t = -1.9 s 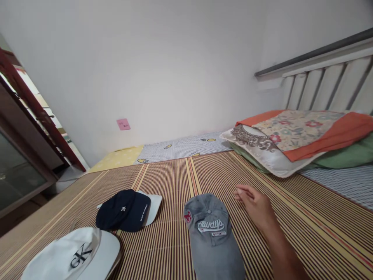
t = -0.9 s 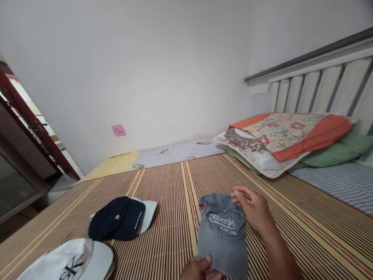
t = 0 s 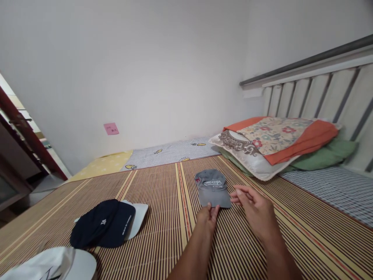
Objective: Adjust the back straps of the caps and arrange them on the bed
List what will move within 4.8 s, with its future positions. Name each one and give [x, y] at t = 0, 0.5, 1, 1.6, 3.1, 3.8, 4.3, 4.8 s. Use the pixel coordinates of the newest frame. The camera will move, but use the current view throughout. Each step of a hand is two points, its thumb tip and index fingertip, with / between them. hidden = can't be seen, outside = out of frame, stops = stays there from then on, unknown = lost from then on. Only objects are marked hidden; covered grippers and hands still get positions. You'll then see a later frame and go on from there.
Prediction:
gray baseball cap: [213, 187] [206, 177] [207, 174] stops
navy baseball cap: [104, 223] [104, 223] [104, 223] [104, 223] [104, 223] [104, 223] [104, 223] [97, 229]
left hand: [206, 198]/[208, 198] [205, 186]/[207, 187] [210, 184]/[212, 185] [207, 188]/[208, 186] [169, 227]/[171, 226] [154, 235]/[149, 253] [147, 245]/[145, 252] [148, 246]/[147, 249]
right hand: [236, 189]/[234, 188] [232, 188]/[229, 188] [230, 189]/[227, 189] [228, 190]/[226, 190] [208, 203]/[210, 214] [196, 233]/[199, 240] [133, 217]/[134, 221] [127, 212]/[127, 213]

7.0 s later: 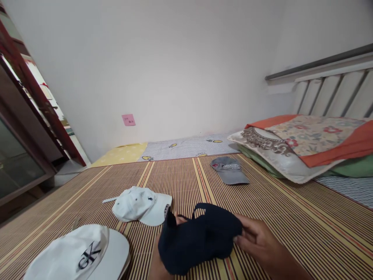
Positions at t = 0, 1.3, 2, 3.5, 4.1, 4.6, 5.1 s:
navy baseball cap: [198, 239] [200, 242] [209, 233] stops
right hand: [230, 234]/[219, 215] [227, 256]/[220, 257] [216, 253]/[210, 248] [252, 200]/[248, 199] [223, 216]/[223, 224] [210, 233]/[212, 240] [211, 233]/[213, 242]

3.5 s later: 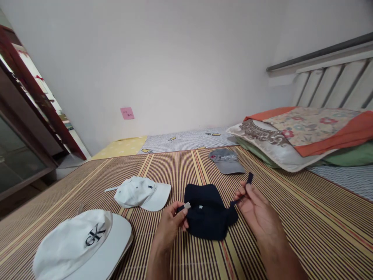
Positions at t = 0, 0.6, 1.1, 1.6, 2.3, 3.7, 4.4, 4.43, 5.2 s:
left hand: [190, 207]/[188, 211] [191, 209]/[190, 210] [194, 213]/[195, 215] [195, 214]/[196, 216] [197, 215]/[199, 220] [199, 219]/[202, 221] [199, 218]/[201, 220] [199, 218]/[201, 220] [197, 214]/[198, 219]
right hand: [245, 184]/[241, 184] [217, 198]/[218, 205] [205, 212]/[207, 219] [205, 213]/[207, 220] [207, 219]/[210, 226] [209, 214]/[212, 224] [209, 215]/[212, 225] [209, 216]/[212, 225] [208, 214]/[209, 222]

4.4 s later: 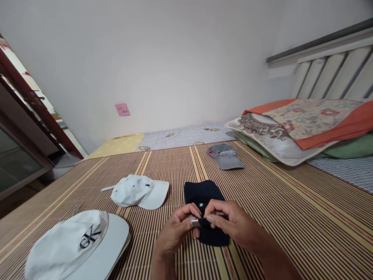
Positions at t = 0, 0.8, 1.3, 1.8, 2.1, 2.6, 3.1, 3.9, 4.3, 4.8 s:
right hand: [207, 215]/[211, 225] [206, 213]/[208, 221] [208, 213]/[207, 219] [205, 214]/[207, 221] [205, 214]/[207, 222] [205, 217]/[208, 225] [206, 217]/[209, 225] [208, 217]/[211, 226] [204, 219]/[206, 223] [215, 214]/[214, 217]

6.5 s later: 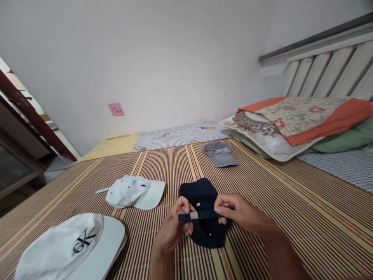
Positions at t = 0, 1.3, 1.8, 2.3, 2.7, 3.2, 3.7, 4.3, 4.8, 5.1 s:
left hand: [188, 204]/[188, 210] [187, 206]/[183, 213] [190, 207]/[187, 214] [191, 208]/[189, 214] [193, 210]/[189, 215] [191, 207]/[189, 210] [195, 213]/[193, 214] [188, 210]/[185, 212] [175, 215]/[181, 203] [177, 216]/[184, 215]
right hand: [215, 209]/[218, 215] [218, 207]/[220, 214] [210, 214]/[203, 207] [206, 216]/[200, 219] [207, 217]/[201, 217] [202, 217]/[192, 215] [196, 216]/[199, 221] [214, 195]/[213, 207] [231, 206]/[220, 190] [219, 206]/[213, 210]

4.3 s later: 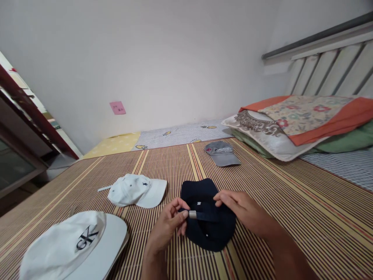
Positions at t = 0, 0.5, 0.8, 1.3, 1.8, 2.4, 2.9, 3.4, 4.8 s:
navy baseball cap: [206, 215] [204, 215] [203, 217] [201, 220] [214, 221] [208, 222] [200, 222] [208, 220] [209, 218]
left hand: [190, 209]/[187, 211] [176, 213]/[183, 202] [179, 215]/[186, 214] [159, 209]/[163, 200] unknown
right hand: [217, 194]/[215, 207] [233, 205]/[222, 189] [221, 205]/[215, 209] [237, 206]/[221, 203] [238, 183]/[211, 195] [232, 184]/[205, 192] [223, 185]/[202, 188] [225, 183]/[209, 184] [232, 182]/[211, 186]

